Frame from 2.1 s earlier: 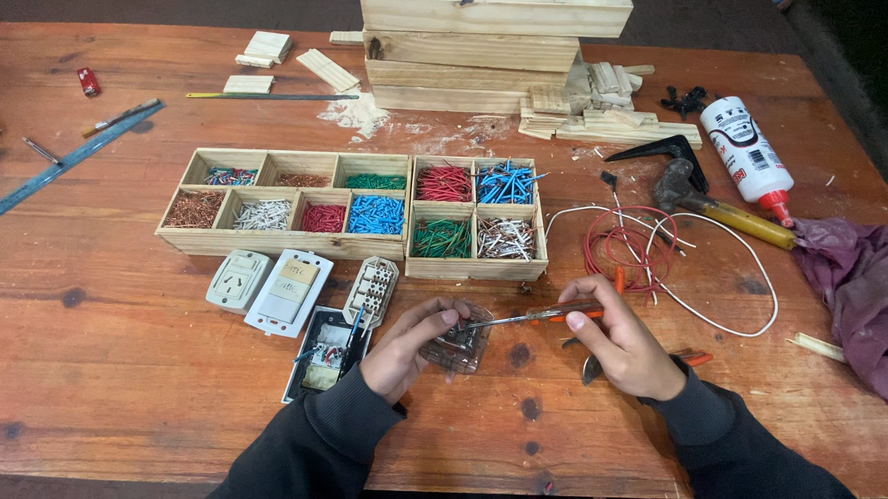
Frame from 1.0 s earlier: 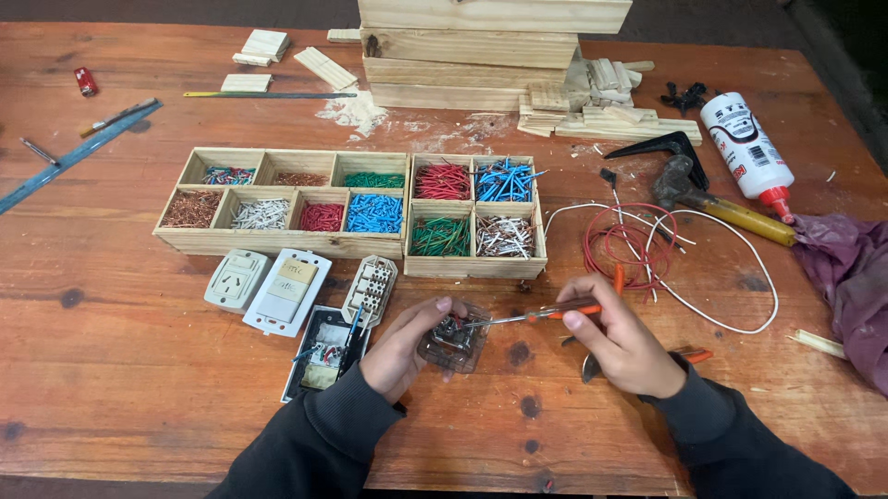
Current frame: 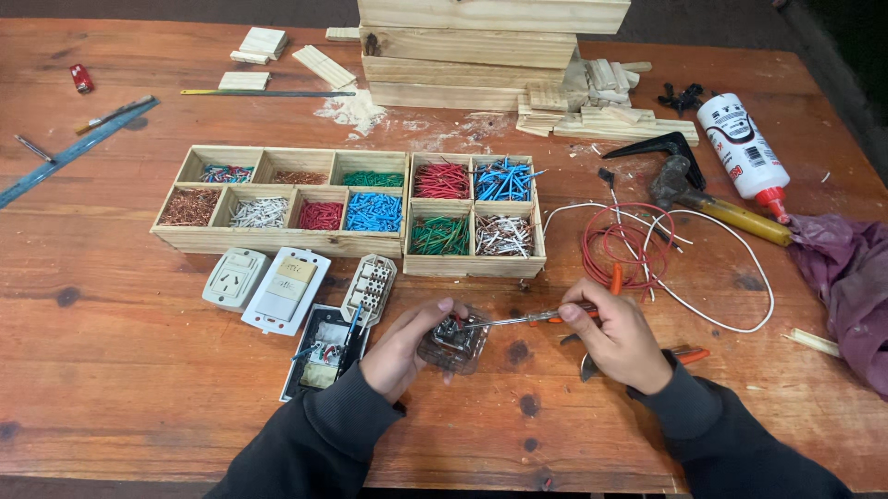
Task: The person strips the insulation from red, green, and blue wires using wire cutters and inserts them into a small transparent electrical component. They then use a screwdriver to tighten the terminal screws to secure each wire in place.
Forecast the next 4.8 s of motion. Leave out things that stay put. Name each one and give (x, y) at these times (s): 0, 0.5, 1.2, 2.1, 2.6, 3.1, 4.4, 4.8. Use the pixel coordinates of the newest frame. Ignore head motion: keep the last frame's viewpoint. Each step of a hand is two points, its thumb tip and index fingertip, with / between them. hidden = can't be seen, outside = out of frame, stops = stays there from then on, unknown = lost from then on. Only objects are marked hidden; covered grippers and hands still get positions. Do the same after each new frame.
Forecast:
right hand: (564, 306)/(559, 310) (559, 306)/(560, 322) (560, 312)/(562, 332) (564, 312)/(553, 303) (562, 305)/(556, 312) (560, 304)/(558, 315) (563, 307)/(550, 298) (560, 309)/(543, 292)

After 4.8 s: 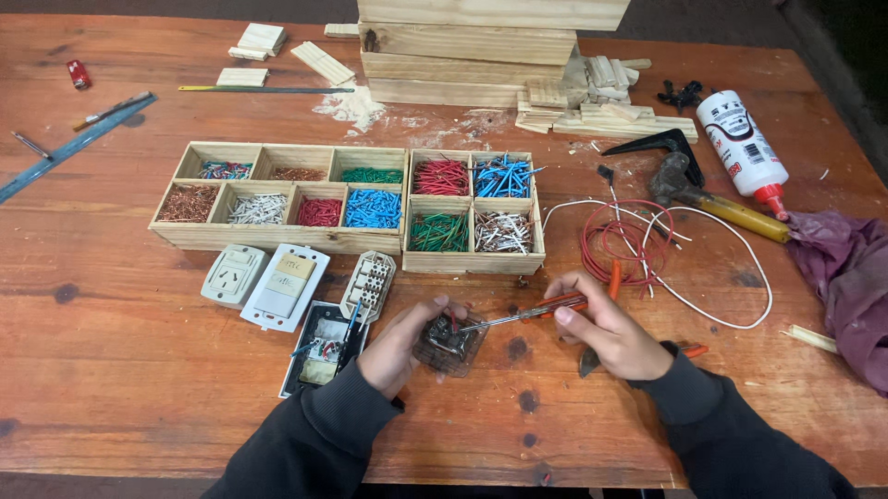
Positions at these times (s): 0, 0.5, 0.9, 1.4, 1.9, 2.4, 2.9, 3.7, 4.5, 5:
right hand: (559, 306)/(543, 288) (559, 307)/(547, 299) (554, 302)/(555, 318) (558, 301)/(550, 308) (558, 312)/(548, 286) (558, 311)/(543, 297) (557, 310)/(548, 298) (552, 312)/(545, 279) (549, 301)/(556, 324) (548, 298)/(547, 308)

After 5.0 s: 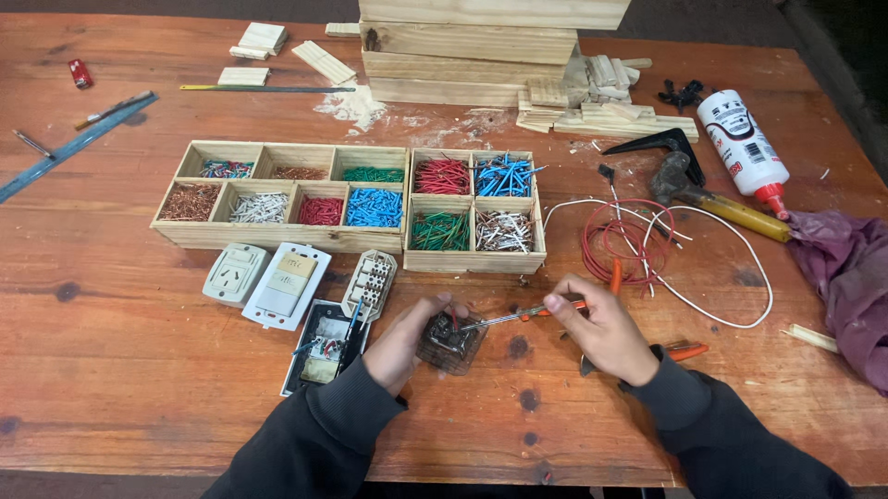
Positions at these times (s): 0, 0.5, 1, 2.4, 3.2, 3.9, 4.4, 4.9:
left hand: (450, 291)/(470, 311) (452, 295)/(471, 312) (451, 293)/(472, 311) (456, 324)/(464, 318) (456, 324)/(465, 318) (455, 326)/(465, 321) (451, 322)/(461, 315) (462, 328)/(467, 321)
right hand: (549, 298)/(548, 307) (554, 294)/(545, 298) (550, 301)/(545, 296) (557, 302)/(549, 309) (559, 303)/(547, 301) (555, 292)/(563, 324) (554, 300)/(553, 316) (557, 281)/(554, 297)

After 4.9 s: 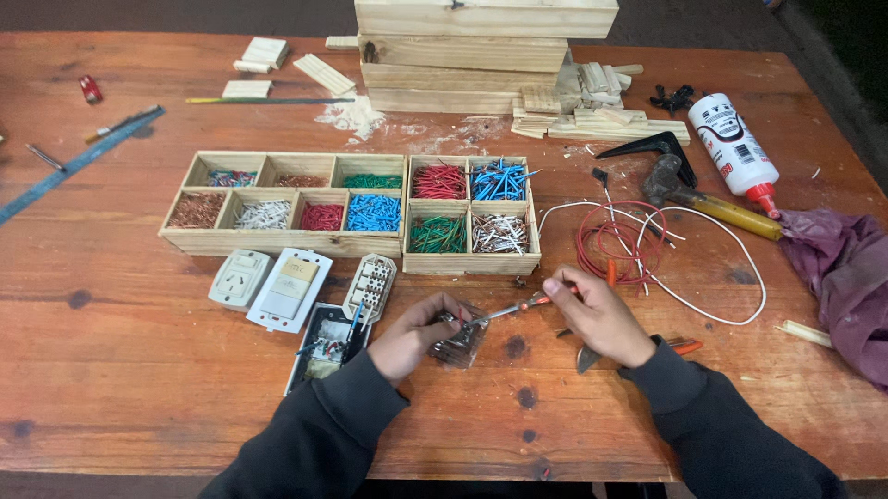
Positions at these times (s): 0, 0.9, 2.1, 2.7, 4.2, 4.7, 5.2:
small transparent electrical component: (457, 340) (450, 332) (452, 339) (457, 326) (476, 339) stops
orange-handled screwdriver: (524, 305) (524, 307) (525, 315) (548, 293) (508, 293) stops
left hand: (459, 328)/(464, 322) (451, 320)/(459, 312) (448, 323)/(458, 318) (462, 329)/(467, 302) (479, 350)/(471, 318) (455, 315)/(452, 311) (451, 318)/(451, 313)
right hand: (551, 282)/(549, 297) (546, 289)/(539, 289) (544, 298)/(544, 306) (566, 291)/(559, 276) (502, 333)/(503, 322) (464, 262)/(463, 261) (442, 255)/(433, 250)

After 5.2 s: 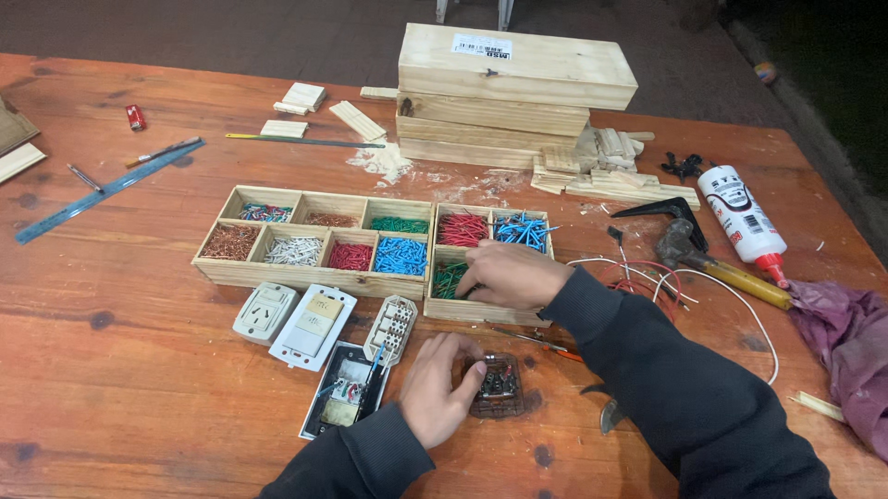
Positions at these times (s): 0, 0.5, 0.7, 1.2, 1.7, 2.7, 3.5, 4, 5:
short green wire: hidden hidden hidden (467, 269) (472, 266) (478, 291) (497, 361) (507, 371) (486, 354)
left hand: (478, 366)/(477, 361) (476, 362)/(476, 359) (475, 362)/(477, 358) (473, 355)/(470, 352) (468, 345)/(469, 343) (465, 333)/(465, 317) (477, 361)/(486, 370) (496, 374)/(498, 372) (475, 363)/(487, 362)
right hand: (469, 301)/(460, 296) (464, 304)/(464, 300) (465, 298)/(465, 301) (468, 272)/(471, 271) (472, 272)/(477, 275) (473, 306)/(469, 307) (513, 365)/(511, 357) (514, 379)/(516, 368) (621, 368)/(600, 344)

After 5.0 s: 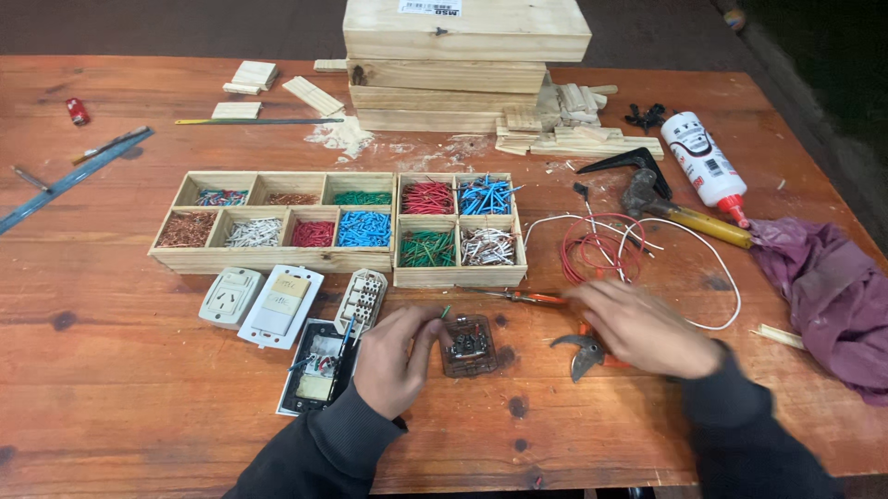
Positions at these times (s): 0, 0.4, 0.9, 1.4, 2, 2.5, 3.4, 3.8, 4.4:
orange-handled wire cutters: (599, 352) (613, 352) (553, 346) (484, 357) (489, 359) (484, 362) (492, 375) (493, 360) (496, 376)
short green wire: (445, 313) (440, 313) (439, 305) (441, 311) (449, 317) (448, 318) (452, 343) (454, 320) (454, 339)
left hand: (434, 323)/(448, 321) (427, 318)/(449, 320) (433, 318)/(438, 315) (439, 325)/(435, 326) (446, 330)/(442, 332) (444, 330)/(442, 324) (451, 353)/(448, 382) (452, 339)/(444, 330) (455, 343)/(455, 374)
right hand: (584, 316)/(564, 296) (619, 362)/(597, 317) (551, 365)/(540, 312) (496, 382)/(486, 341) (493, 383)/(486, 351) (498, 389)/(487, 353) (510, 403)/(492, 361) (503, 387)/(492, 353) (506, 399)/(487, 359)

